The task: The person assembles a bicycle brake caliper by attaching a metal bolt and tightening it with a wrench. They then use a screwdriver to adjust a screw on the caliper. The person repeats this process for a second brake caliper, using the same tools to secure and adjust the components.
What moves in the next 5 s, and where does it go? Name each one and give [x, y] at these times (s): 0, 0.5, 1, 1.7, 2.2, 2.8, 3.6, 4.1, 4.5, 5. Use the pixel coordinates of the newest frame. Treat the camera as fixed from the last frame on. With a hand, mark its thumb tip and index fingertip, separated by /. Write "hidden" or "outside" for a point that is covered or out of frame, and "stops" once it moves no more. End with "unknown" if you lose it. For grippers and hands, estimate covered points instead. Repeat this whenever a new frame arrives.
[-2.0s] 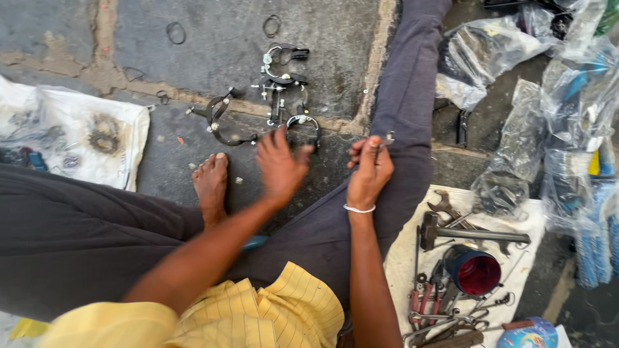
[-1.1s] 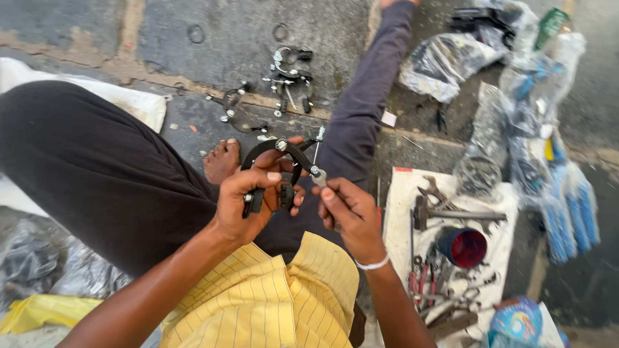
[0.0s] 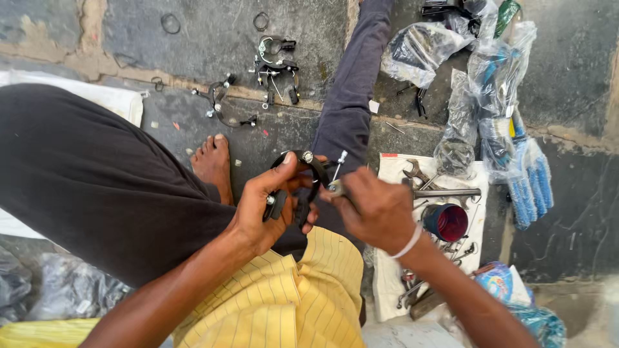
black bicycle brake caliper: [302, 182] [301, 177] [310, 186] [306, 178] [313, 189] [318, 189] [330, 199] [334, 200] stops
small silver open-end wrench: [340, 191] [348, 183] [371, 159] [330, 202] [332, 207] [369, 192] [379, 187] [382, 189] [383, 180] [384, 170]
left hand: [284, 152]/[321, 162] [283, 153]/[317, 154] [307, 169]/[332, 162] [315, 216]/[319, 156] [318, 225]/[322, 161] [325, 230]/[331, 164] [333, 237]/[339, 171] [337, 237]/[344, 173] [338, 240]/[345, 177] [336, 241]/[347, 180]
right hand: [327, 194]/[347, 186] [328, 186]/[340, 176] [343, 165]/[353, 142] [334, 194]/[335, 167] [331, 194]/[334, 181] [356, 188]/[348, 177] [357, 169]/[363, 158] [357, 172]/[365, 160] [367, 161]/[371, 164] [360, 153]/[377, 172]

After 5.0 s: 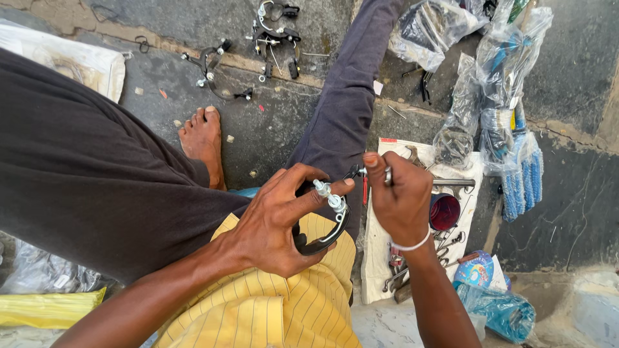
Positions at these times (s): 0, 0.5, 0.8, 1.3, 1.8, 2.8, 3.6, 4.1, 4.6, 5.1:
black bicycle brake caliper: [333, 208] [334, 208] [334, 208] [332, 205] [329, 195] [320, 184] [280, 164] [261, 165] [248, 168] [241, 160]
small silver open-end wrench: [388, 177] [407, 177] [391, 181] [399, 175] [393, 176] [372, 192] [394, 184] [403, 181] hidden hidden
red-handled screwdriver: [366, 182] [366, 182] [366, 182] [366, 182] [366, 182] [366, 182] [363, 166] [391, 179] [282, 229] [275, 229]
left hand: [327, 247]/[349, 186] [328, 248]/[349, 184] [327, 248]/[351, 184] [327, 248]/[350, 184] [329, 243]/[346, 174] [313, 160]/[321, 167] [273, 144]/[279, 161] [235, 140]/[244, 166] [218, 144]/[234, 172] [217, 139]/[222, 167]
right hand: [366, 154]/[380, 177] [388, 152]/[379, 171] [370, 154]/[386, 176] [377, 148]/[370, 156] [371, 154]/[365, 161] [354, 170]/[355, 170] [372, 157]/[357, 168] [387, 193]/[384, 198] [285, 242]/[288, 220] [278, 239]/[288, 221]

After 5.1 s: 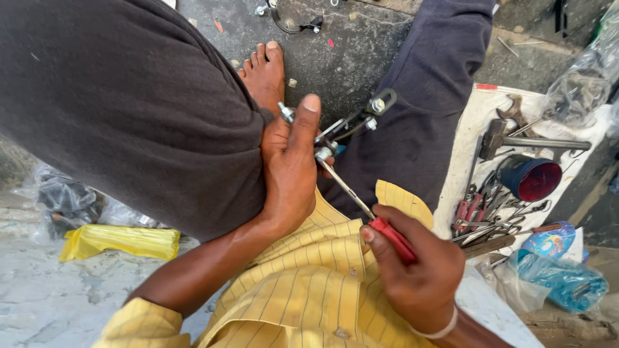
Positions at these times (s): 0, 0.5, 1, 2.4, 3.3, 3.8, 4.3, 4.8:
black bicycle brake caliper: [337, 131] [333, 125] [331, 116] [441, 137] [408, 215] [427, 192] [395, 194] [402, 224]
small silver open-end wrench: hidden hidden hidden [473, 163] [467, 223] [434, 209] [446, 199] [425, 230]
red-handled screwdriver: [369, 215] [363, 210] [366, 197] [482, 106] stops
left hand: [309, 104]/[312, 138] [304, 96]/[307, 129] [305, 97]/[311, 123] [445, 171]/[465, 98] [432, 241]/[445, 198] [432, 202]/[443, 147] [405, 215]/[439, 157] [424, 235]/[436, 188]
right hand: [374, 229]/[388, 209] [364, 228]/[384, 207] [392, 206]/[366, 213] [484, 182]/[469, 171] [449, 226]/[465, 217] [442, 217]/[426, 217] [448, 214]/[451, 212] [437, 232]/[437, 215]

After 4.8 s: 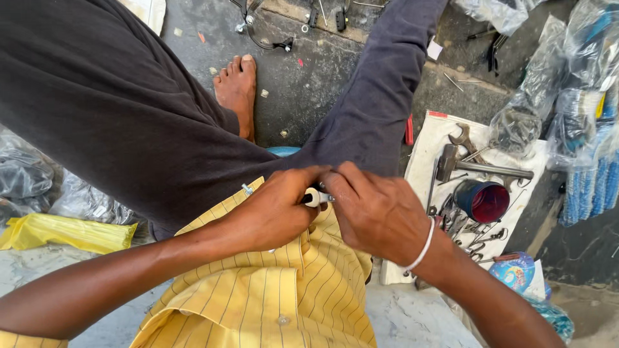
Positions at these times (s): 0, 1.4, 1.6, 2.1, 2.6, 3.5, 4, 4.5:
black bicycle brake caliper: [308, 195] [310, 203] [308, 201] [311, 204] stops
small silver open-end wrench: [323, 197] [335, 187] [342, 176] [343, 182] [338, 179] [331, 209] [335, 206] [337, 203]
left hand: [325, 205]/[341, 166] [321, 162]/[334, 172] [318, 159]/[332, 173] [319, 161]/[335, 182] [321, 161]/[340, 171] [317, 171]/[335, 177] stops
right hand: [336, 202]/[331, 181] [344, 189]/[340, 177] [343, 184]/[346, 174] [338, 186]/[340, 179] [337, 176]/[349, 175] [333, 199]/[335, 186] [331, 196]/[337, 186] [333, 192]/[340, 182]

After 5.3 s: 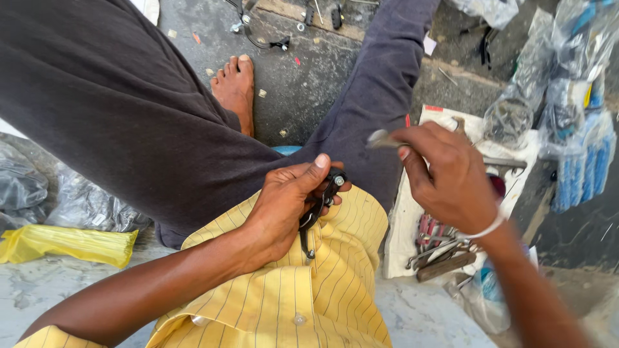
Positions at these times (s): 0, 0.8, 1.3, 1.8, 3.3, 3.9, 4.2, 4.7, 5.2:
small silver open-end wrench: [389, 141] [353, 199] [342, 174] [375, 186] [362, 169] [355, 181] [375, 165] [353, 177] [355, 170]
right hand: [400, 152]/[397, 141] [353, 195]/[350, 196] [383, 176]/[355, 165] [372, 191]/[367, 184] [389, 171]/[374, 159] [352, 188]/[343, 182] [393, 167]/[390, 161] [385, 182]/[380, 178] [386, 169]/[367, 158]

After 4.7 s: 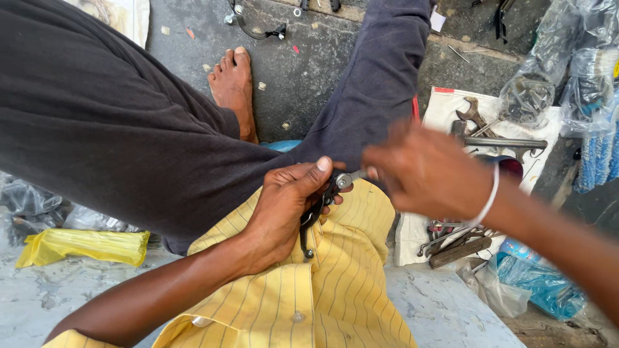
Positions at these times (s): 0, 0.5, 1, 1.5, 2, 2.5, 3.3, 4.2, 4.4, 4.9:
black bicycle brake caliper: [316, 205] [314, 206] [314, 207] [315, 208] [312, 202] [275, 209] [309, 203] [305, 192] [304, 197] [291, 195]
small silver open-end wrench: [360, 175] [358, 171] [355, 191] [347, 179] [350, 187] [353, 170] [361, 163] [335, 184] [335, 200] [319, 181]
left hand: [325, 163]/[344, 173] [328, 163]/[347, 174] [326, 162]/[346, 174] [334, 166]/[350, 185] [323, 161]/[336, 173] [263, 134]/[288, 151] [332, 176]/[329, 203] [307, 151]/[314, 175] [314, 156]/[313, 177] [312, 153]/[312, 181]
right hand: [393, 180]/[388, 175] [390, 169]/[370, 158] [364, 201]/[360, 198] [380, 174]/[364, 162] [351, 192]/[353, 193] [349, 180]/[335, 172] [354, 156]/[363, 158] [341, 200]/[333, 215] [334, 205]/[329, 212] [360, 165]/[353, 160]

